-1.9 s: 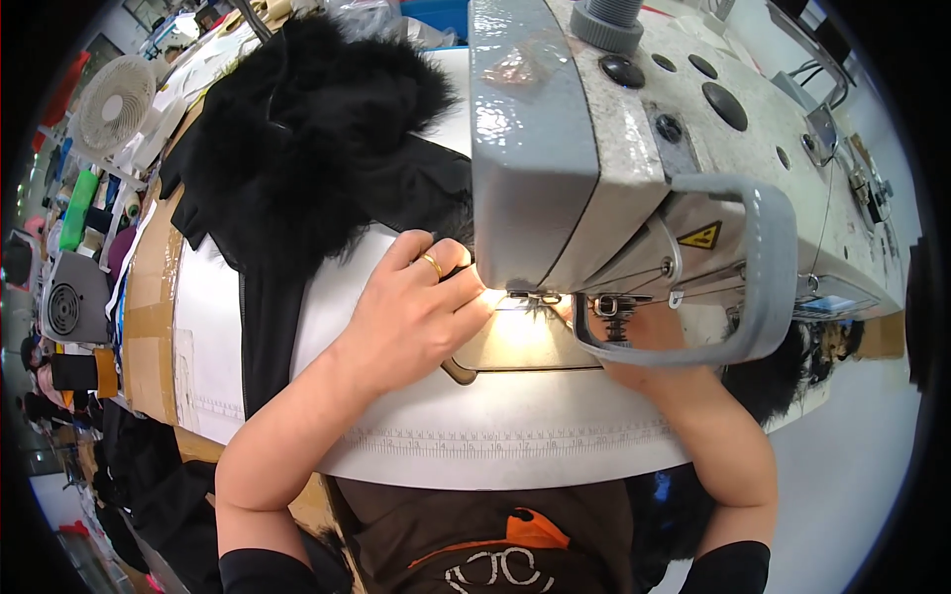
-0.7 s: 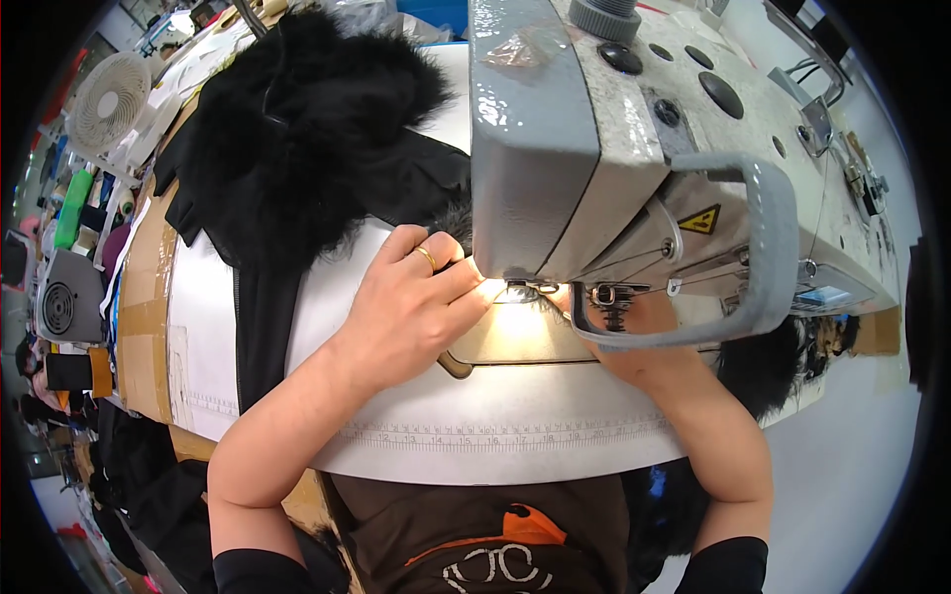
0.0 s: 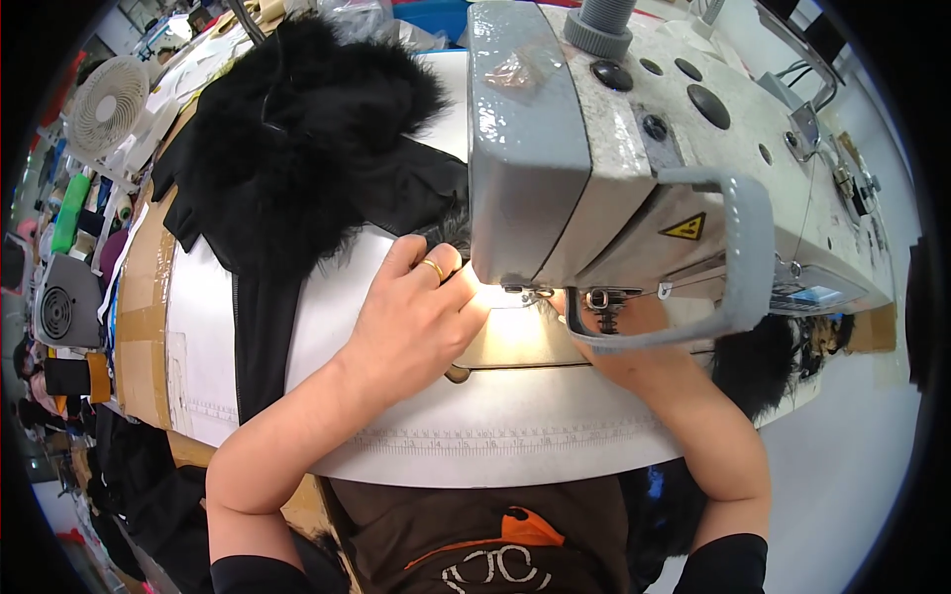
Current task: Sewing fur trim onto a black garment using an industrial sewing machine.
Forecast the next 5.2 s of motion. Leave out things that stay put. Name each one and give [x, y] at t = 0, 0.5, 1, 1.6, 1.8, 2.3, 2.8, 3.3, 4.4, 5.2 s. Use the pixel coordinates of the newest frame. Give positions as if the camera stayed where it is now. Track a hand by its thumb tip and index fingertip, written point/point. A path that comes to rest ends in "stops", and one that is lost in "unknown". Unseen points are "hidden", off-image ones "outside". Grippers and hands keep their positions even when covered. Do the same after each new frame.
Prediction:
black fur-trimmed garment: [312, 160] [311, 162] [310, 161] [297, 162] [280, 161] [284, 157] [285, 154] [300, 155] stops
left hand: [461, 322]/[459, 316] [462, 319]/[463, 314] [464, 335]/[475, 315] [441, 311]/[448, 300] [437, 329]/[457, 313] [437, 351]/[444, 337] [433, 325]/[441, 314] [453, 309]/[454, 315] [458, 299]/[456, 306] [480, 365]/[488, 343]
right hand: [569, 308]/[577, 295] [574, 316]/[562, 292] [573, 330]/[553, 305] [541, 329]/[532, 307] [556, 336]/[523, 315] [560, 339]/[511, 328] [577, 324]/[573, 314] [595, 303]/[600, 302] [591, 294]/[585, 278] [547, 358]/[524, 340]

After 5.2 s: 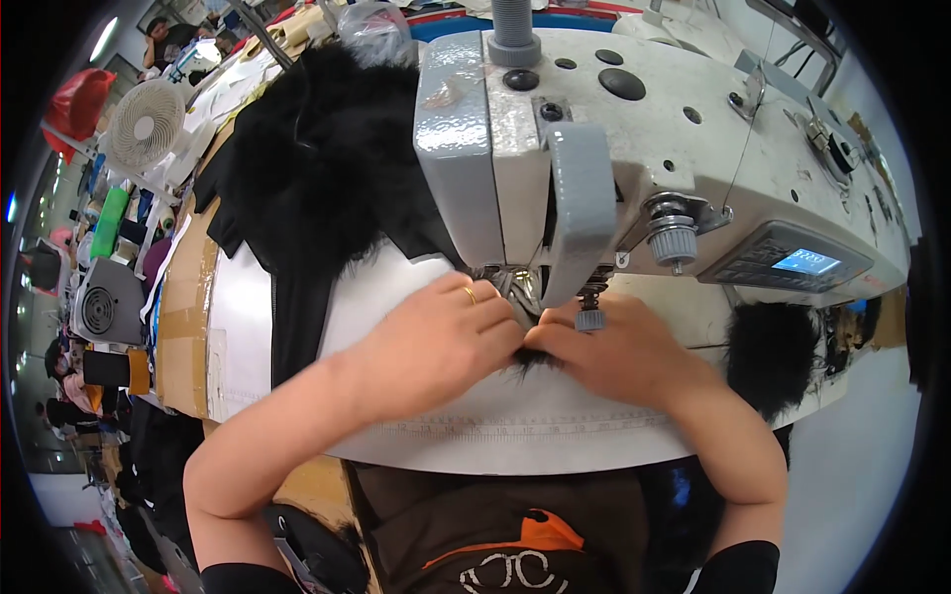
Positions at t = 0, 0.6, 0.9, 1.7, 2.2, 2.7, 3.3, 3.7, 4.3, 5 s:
left hand: [496, 356]/[503, 335] [462, 308]/[477, 297] [459, 309]/[469, 301] [479, 313]/[484, 312] [473, 309]/[474, 318] [472, 303]/[473, 313] [471, 303]/[469, 312] [504, 369]/[517, 350] [463, 337]/[478, 325] [470, 331]/[474, 321]
right hand: [564, 353]/[540, 335] [570, 342]/[542, 327] [575, 314]/[585, 306] [603, 302]/[604, 292] [601, 292]/[595, 274] [601, 297]/[588, 261] [593, 280]/[607, 285] [561, 369]/[535, 342] [575, 346]/[546, 336] [572, 328]/[566, 317]

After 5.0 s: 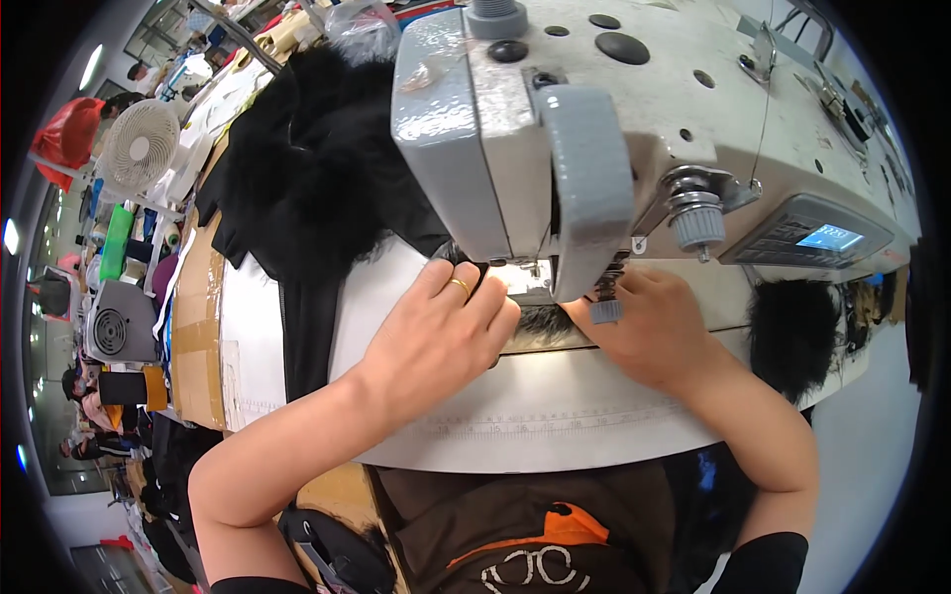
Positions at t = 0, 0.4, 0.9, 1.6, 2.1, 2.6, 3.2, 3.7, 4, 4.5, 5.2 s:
left hand: [480, 327]/[484, 317] [478, 317]/[480, 306] [483, 305]/[486, 305] [488, 320]/[487, 314] [488, 308]/[489, 307] [485, 299]/[483, 305] [484, 295]/[481, 301] [511, 364]/[523, 344] [477, 302]/[488, 286] [472, 311]/[484, 291] [468, 324]/[474, 308]
right hand: [585, 317]/[579, 307] [606, 299]/[605, 297] [617, 288]/[618, 285] [613, 293]/[622, 290] [608, 283]/[616, 274] [614, 272]/[615, 260] [617, 277]/[610, 263] [574, 359]/[552, 333] [575, 337]/[554, 321] [593, 312]/[586, 311] [586, 306]/[596, 311]

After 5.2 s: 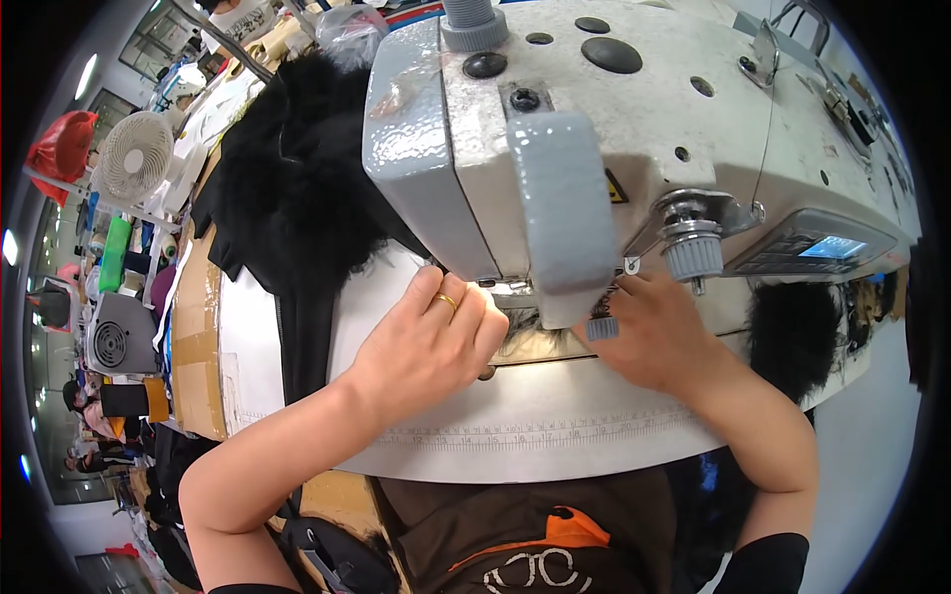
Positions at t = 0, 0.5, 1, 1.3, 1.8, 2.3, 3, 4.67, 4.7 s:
black fur-trimmed garment: [306, 187] [306, 185] [328, 179] [330, 182] [333, 178] [329, 183] [282, 236] [316, 237] [313, 235]
left hand: [465, 334]/[470, 318] [478, 319]/[484, 320] [481, 321]/[486, 315] [487, 326]/[496, 304] [482, 310]/[488, 302] [453, 291]/[460, 276] [447, 488]/[451, 467] [440, 451]/[442, 426] [440, 450]/[443, 427]
right hand: [584, 314]/[594, 319] [615, 291]/[617, 284] [644, 301]/[621, 270] [616, 291]/[610, 264] [620, 291]/[613, 274] [617, 294]/[616, 285] [473, 442]/[472, 411] [793, 338]/[799, 327] [797, 336]/[802, 325]

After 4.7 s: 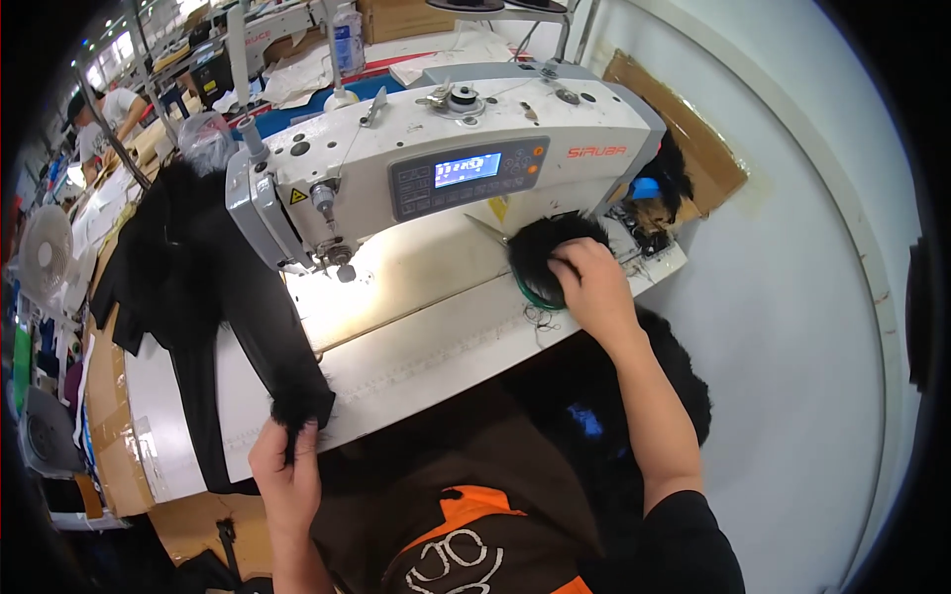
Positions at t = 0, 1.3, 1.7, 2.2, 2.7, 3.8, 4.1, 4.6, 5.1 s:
black fur-trimmed garment: [199, 279] [193, 290] [189, 292] [182, 300] [166, 316] [188, 294] stops
black fur cuff ring: [556, 255] [439, 323] [426, 367] [453, 355] [423, 300] [375, 356] [350, 410] [345, 393] [331, 394]
left hand: [304, 423]/[300, 403] [283, 424]/[282, 409] [282, 411]/[289, 406] [274, 407]/[285, 432] [284, 427]/[267, 431] [327, 458]/[331, 440] [319, 442]/[318, 424] [322, 397]/[314, 382] [306, 373]/[320, 359]
right hand: [560, 261]/[563, 252] [446, 351]/[444, 336] [442, 348]/[429, 337] [475, 326]/[464, 307] [434, 306]/[431, 291] [389, 365]/[376, 350] [389, 441]/[367, 427] [383, 450]/[359, 436] [377, 452]/[360, 438]

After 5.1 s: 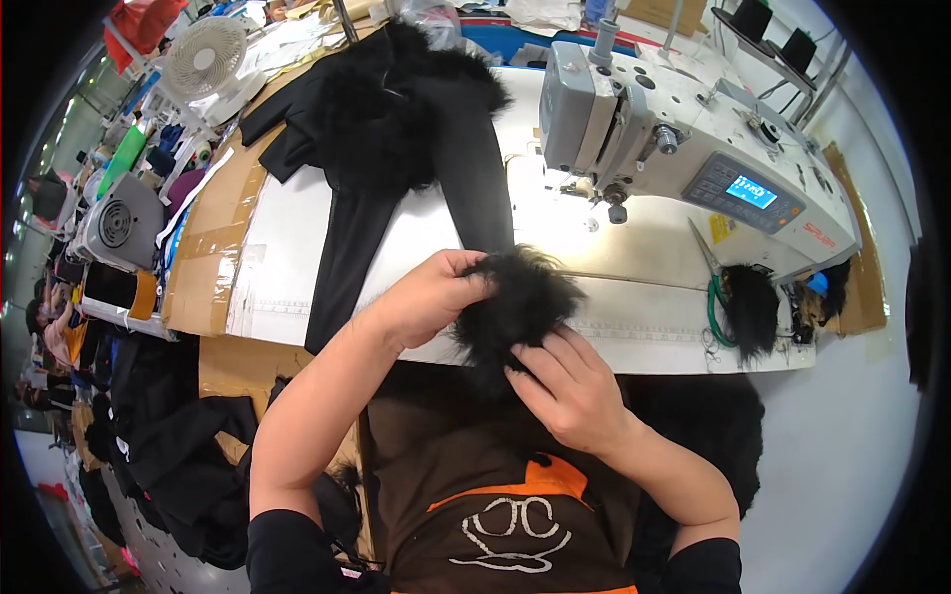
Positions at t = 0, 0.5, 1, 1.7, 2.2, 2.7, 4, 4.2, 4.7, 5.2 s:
black fur cuff ring: [516, 312] [520, 301] [522, 291] [521, 304] [516, 326] [500, 336] [491, 317] [484, 321] [486, 315] [495, 310]
left hand: [499, 278]/[517, 272] [505, 271]/[519, 267] [510, 291]/[501, 273] [483, 334]/[531, 298] [486, 350]/[507, 322] [498, 331]/[494, 316] [506, 254]/[493, 272] [510, 263]/[495, 278] [507, 282]/[491, 293] [482, 320]/[487, 297]
right hand: [527, 390]/[520, 368] [533, 372]/[524, 354] [531, 356]/[532, 340] [543, 356]/[535, 340] [551, 366]/[540, 349] [550, 369]/[539, 349] [515, 389]/[497, 376] [510, 374]/[493, 356] [519, 332]/[525, 318] [517, 325]/[524, 314]

